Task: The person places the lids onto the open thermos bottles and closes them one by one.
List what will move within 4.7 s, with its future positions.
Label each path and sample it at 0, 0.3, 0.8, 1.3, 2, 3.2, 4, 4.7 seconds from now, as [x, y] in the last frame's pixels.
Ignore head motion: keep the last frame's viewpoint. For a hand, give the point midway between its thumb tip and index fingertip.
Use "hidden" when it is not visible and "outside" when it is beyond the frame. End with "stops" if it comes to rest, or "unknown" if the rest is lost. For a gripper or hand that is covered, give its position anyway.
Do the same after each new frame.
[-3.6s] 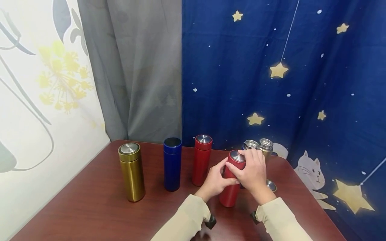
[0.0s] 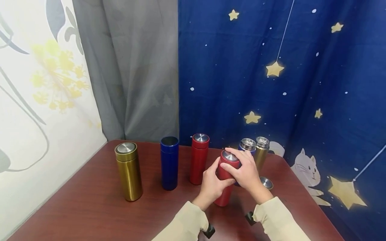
red thermos bottle: [225, 184] [222, 185] [215, 185] [207, 184] [198, 183] [190, 177] stops
red lid with steel top: [230, 158] [226, 159] [219, 159] [211, 158] [201, 156] [193, 152] [192, 150] [191, 149]
blue lid with black top: hidden hidden [223, 179] [223, 179] [223, 179] [223, 179] [219, 180] [221, 188]
left hand: [227, 167] [223, 168] [216, 168] [206, 167] [196, 165] [189, 161] [187, 158] [187, 158]
right hand: [221, 157] [218, 158] [220, 161] [219, 165] [218, 170] [212, 178] [217, 181] [218, 190]

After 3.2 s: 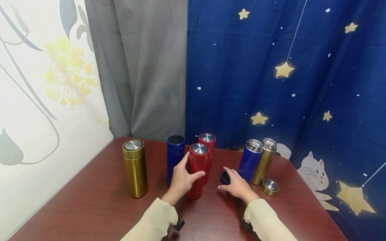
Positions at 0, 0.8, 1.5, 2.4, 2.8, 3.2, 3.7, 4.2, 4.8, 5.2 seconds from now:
blue lid with black top: [226, 178] [225, 181] [227, 189] [231, 193] [235, 195] [241, 197] [247, 200] [253, 198] [256, 191] [258, 186]
left hand: [195, 160] [193, 158] [193, 157] [190, 159] [188, 163] [194, 170] [209, 178] [221, 181] [228, 174] [231, 170]
right hand: [217, 178] [222, 181] [222, 190] [225, 193] [228, 196] [234, 198] [240, 201] [244, 197] [249, 189] [250, 185]

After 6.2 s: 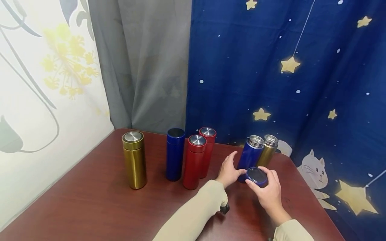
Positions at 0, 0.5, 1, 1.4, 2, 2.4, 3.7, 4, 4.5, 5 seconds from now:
blue thermos bottle: [250, 157] [250, 158] [249, 158] [248, 161] [247, 164] [245, 167] [239, 172] [237, 173] [237, 174] [233, 175]
blue lid with black top: [256, 177] [259, 174] [261, 172] [261, 170] [261, 168] [262, 167] [262, 158] [256, 154] [249, 150] [244, 150]
left hand: [238, 160] [244, 159] [244, 160] [243, 162] [243, 165] [241, 167] [236, 171] [235, 172] [233, 173] [231, 173]
right hand: [250, 175] [253, 172] [256, 170] [256, 167] [257, 164] [258, 162] [259, 153] [254, 150] [247, 146] [238, 146]

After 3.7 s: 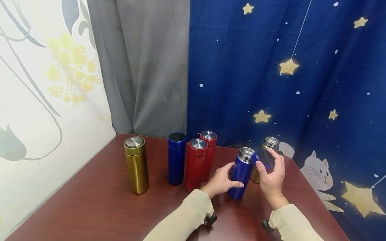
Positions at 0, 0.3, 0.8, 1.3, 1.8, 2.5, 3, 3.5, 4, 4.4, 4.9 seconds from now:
blue thermos bottle: [241, 175] [239, 175] [238, 176] [235, 178] stops
blue lid with black top: [263, 159] [257, 156] [250, 152] [245, 152] [241, 155] stops
left hand: [238, 174] [236, 174] [235, 176] [233, 175] [231, 176] [236, 166] stops
right hand: [260, 155] [255, 152] [248, 148] [239, 149] [236, 152] [233, 153] [235, 151] [239, 154] [238, 155] [235, 154] [235, 153]

